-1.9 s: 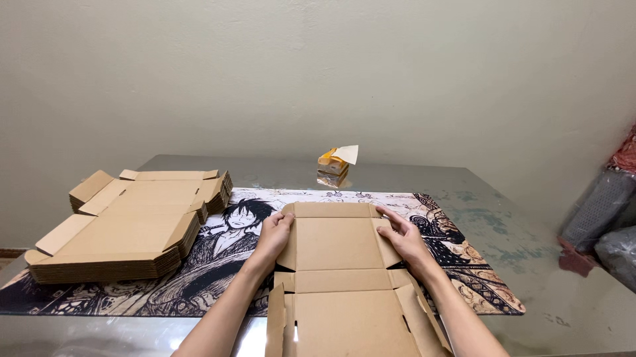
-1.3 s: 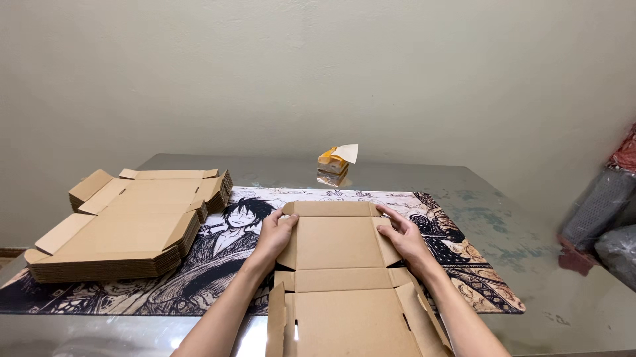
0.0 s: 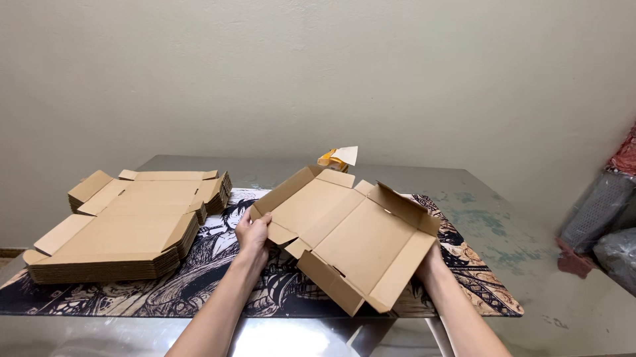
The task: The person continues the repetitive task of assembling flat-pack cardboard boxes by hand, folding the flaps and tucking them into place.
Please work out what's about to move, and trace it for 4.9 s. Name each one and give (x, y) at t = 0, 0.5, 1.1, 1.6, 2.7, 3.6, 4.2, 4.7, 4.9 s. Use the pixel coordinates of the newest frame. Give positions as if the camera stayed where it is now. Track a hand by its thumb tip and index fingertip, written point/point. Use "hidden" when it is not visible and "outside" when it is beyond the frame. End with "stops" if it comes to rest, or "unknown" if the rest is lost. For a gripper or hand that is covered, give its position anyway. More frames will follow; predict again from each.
brown cardboard mailer box blank: (340, 230) (333, 223) (330, 215) (332, 216) stops
left hand: (272, 217)/(263, 207) (264, 216)/(255, 207) (258, 214)/(252, 204) (259, 211)/(254, 199) (264, 215)/(258, 200) (252, 209)/(255, 215) stops
right hand: (422, 206)/(402, 207) (430, 211)/(410, 215) (391, 217)/(390, 219) stops

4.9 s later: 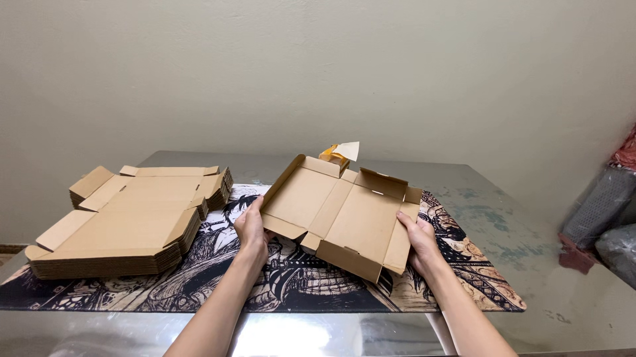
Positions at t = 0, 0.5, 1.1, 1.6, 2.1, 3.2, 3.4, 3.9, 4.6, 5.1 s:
brown cardboard mailer box blank: (337, 212) (337, 212) (337, 212) (337, 212) (338, 213) (338, 216) (339, 216) (338, 219) (342, 233) (345, 235)
left hand: (256, 201)/(257, 203) (255, 202)/(256, 204) (256, 204)/(257, 206) (258, 202)/(259, 203) (263, 201)/(262, 198) (278, 195)/(280, 199) (285, 190)/(287, 193) (324, 210)/(314, 213) (311, 230)/(311, 235) (313, 233)/(311, 240)
right hand: (395, 211)/(394, 213) (395, 210)/(394, 213) (394, 209)/(394, 213) (395, 210)/(394, 213) (396, 210)/(394, 214) (394, 210)/(393, 213) (394, 210)/(392, 213) (391, 218)/(390, 221) (389, 221)/(386, 208) (351, 236)/(346, 230)

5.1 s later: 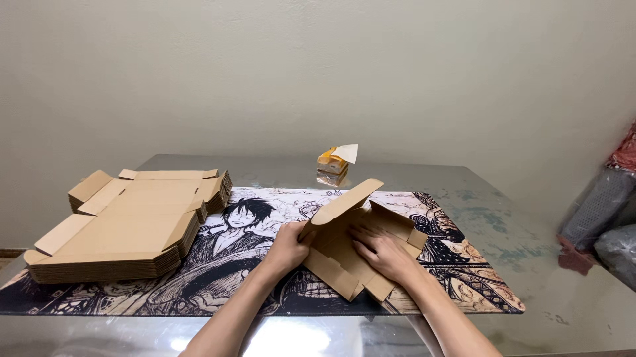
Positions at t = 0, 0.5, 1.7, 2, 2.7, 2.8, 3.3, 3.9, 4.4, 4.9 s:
brown cardboard mailer box blank: (345, 238) (340, 235) (359, 243) (351, 240) (344, 231) (345, 230) (324, 208) (312, 202) (332, 205) (347, 218)
left hand: (313, 237)/(311, 244) (314, 226)/(315, 231) (321, 265)/(333, 219) (329, 250)/(331, 219) (329, 236)/(329, 234) (327, 241)/(326, 236) (298, 222)/(286, 218) (297, 225)/(280, 220) (316, 230)/(313, 224) (314, 249)/(328, 216)
right hand: (351, 239)/(347, 234) (356, 239)/(351, 231) (367, 248)/(384, 232) (358, 237)/(380, 225) (358, 235)/(377, 224) (358, 236)/(377, 224) (386, 220)/(393, 210) (371, 222)/(372, 204) (368, 221)/(381, 202) (393, 210)/(367, 215)

